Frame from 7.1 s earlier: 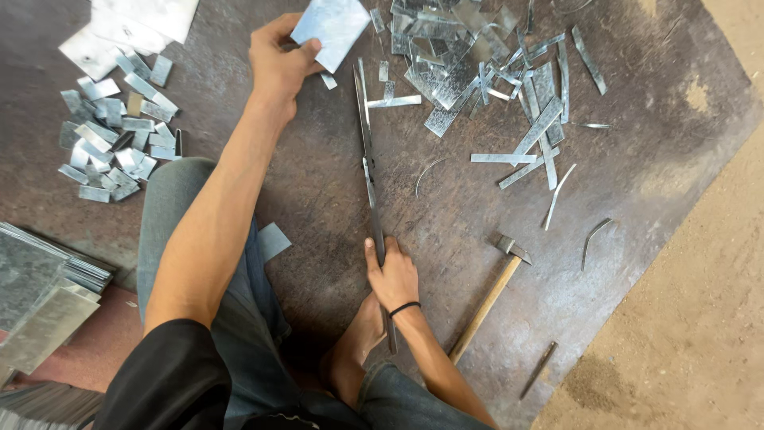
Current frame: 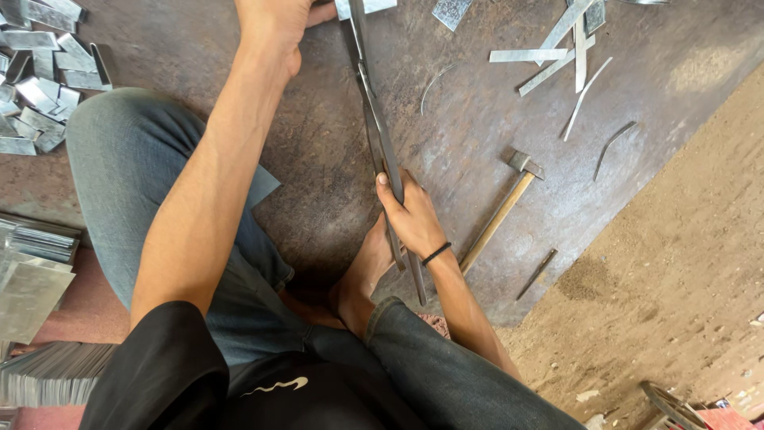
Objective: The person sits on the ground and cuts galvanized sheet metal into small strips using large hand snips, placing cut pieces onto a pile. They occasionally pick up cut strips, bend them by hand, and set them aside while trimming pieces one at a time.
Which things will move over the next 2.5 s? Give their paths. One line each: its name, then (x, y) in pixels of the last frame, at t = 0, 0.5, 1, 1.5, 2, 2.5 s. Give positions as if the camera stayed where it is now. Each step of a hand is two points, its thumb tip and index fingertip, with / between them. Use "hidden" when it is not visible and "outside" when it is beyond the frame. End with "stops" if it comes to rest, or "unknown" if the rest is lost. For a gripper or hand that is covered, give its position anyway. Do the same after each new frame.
large metal hand snips: (374, 119) (372, 113) (360, 100) (347, 100) (337, 94) (340, 91)
right hand: (380, 176)/(386, 183) (375, 171)/(382, 187) (370, 164)/(384, 180) (355, 179)/(382, 173) (350, 185)/(381, 171) (352, 186)/(380, 175)

